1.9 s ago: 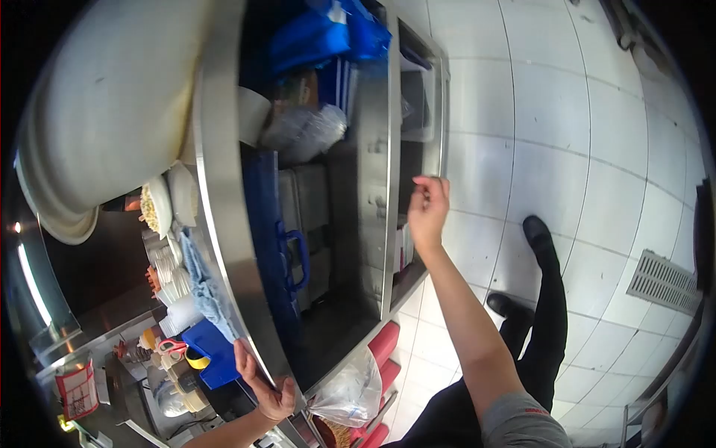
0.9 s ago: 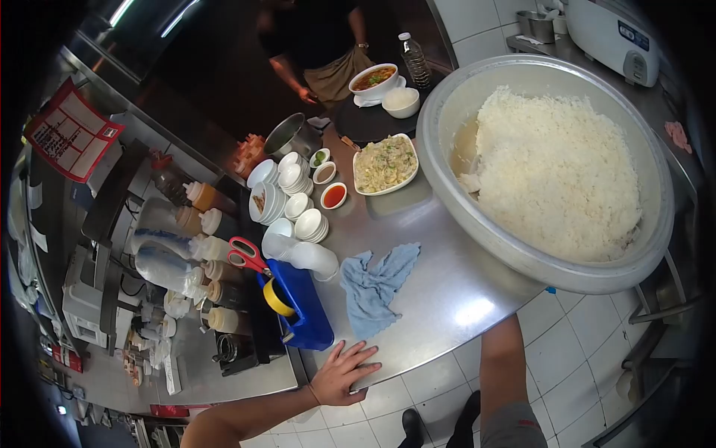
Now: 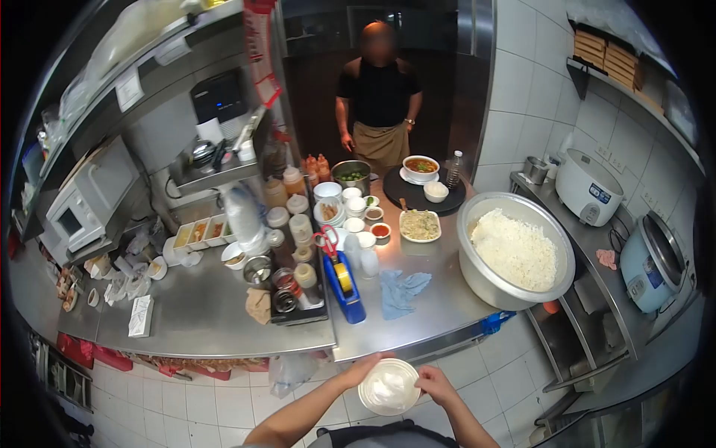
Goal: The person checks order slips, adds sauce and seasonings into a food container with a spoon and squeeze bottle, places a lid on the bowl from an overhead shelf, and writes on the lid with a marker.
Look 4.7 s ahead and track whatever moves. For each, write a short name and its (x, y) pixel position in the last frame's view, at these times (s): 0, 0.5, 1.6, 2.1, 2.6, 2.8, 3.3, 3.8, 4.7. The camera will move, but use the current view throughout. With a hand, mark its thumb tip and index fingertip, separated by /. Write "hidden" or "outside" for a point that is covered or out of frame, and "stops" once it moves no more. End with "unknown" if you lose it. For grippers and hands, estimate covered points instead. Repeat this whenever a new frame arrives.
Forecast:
white paper tub: (389, 386) (235, 374) (183, 308) (183, 308) (182, 302) (177, 294) (179, 295) (178, 295) (170, 296)
left hand: (377, 359)/(387, 354) (209, 355)/(214, 354) unknown
right hand: (417, 381)/(420, 381) (284, 357)/(286, 355) unknown

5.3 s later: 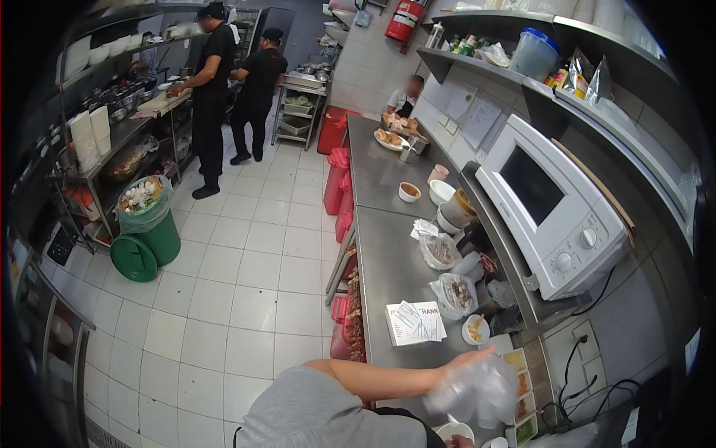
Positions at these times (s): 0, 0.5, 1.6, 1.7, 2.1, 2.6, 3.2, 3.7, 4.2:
white paper tub: (454, 433) hidden hidden (453, 438) (453, 437) (452, 435) (448, 427) (442, 416) (456, 421)
clear plastic bag: (475, 391) hidden hidden (438, 408) (448, 426) (450, 388) stops

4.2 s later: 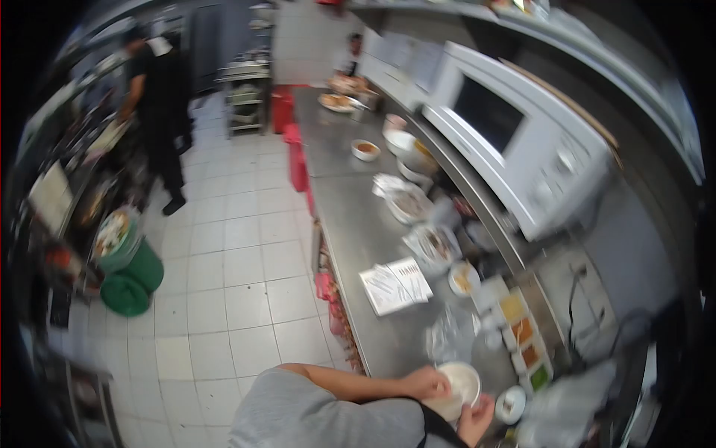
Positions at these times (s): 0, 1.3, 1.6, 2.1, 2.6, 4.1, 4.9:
white paper tub: (455, 388) (465, 421) outside hidden outside hidden hidden
left hand: (446, 394)/(446, 392) (435, 357)/(446, 334) (449, 386)/(466, 365) (452, 387)/(460, 372) (453, 383)/(453, 381) (444, 402)/(444, 397) unknown
right hand: (465, 406)/(480, 396) (463, 442)/(470, 438) outside unknown

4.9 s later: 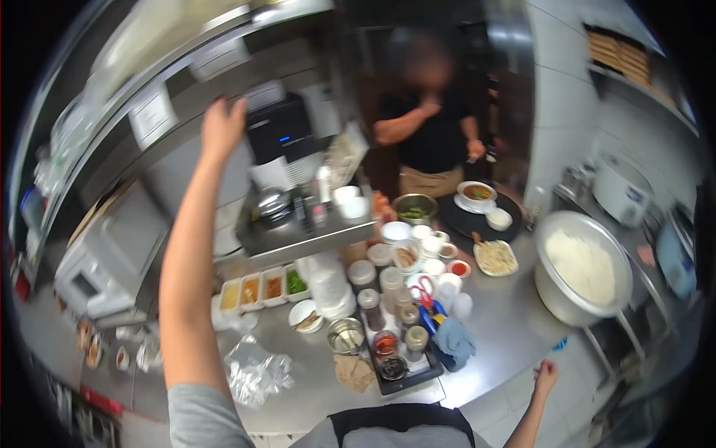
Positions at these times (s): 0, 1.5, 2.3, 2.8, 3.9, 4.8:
white printed order slip: hidden (212, 366) (114, 395) (119, 393) outside hidden
left hand: (240, 101)/(226, 97) (227, 420)/(222, 368) (116, 392)/(116, 380) (120, 398)/(120, 382) outside unknown
right hand: (545, 361)/(543, 363) (224, 380)/(216, 368) (81, 201)/(77, 197) (77, 215)/(73, 195) outside unknown

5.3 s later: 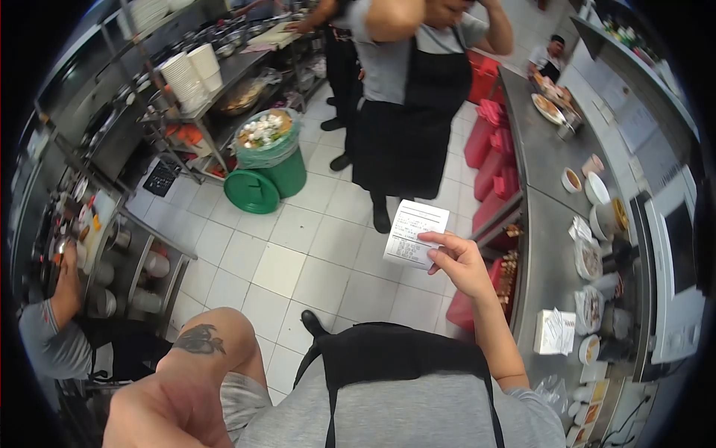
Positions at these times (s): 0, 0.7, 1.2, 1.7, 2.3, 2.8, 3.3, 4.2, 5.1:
white printed order slip: (416, 234) (251, 167) (340, 134) (350, 97) (329, 52) (312, 15) outside outside outside
right hand: (430, 254)/(420, 239) (261, 176)/(253, 169) (349, 141)/(343, 135) (358, 104)/(353, 99) (341, 59)/(338, 56) (387, 56)/(385, 54) (381, 52)/(381, 50) (368, 46)/(371, 47) (368, 49)/(372, 50)

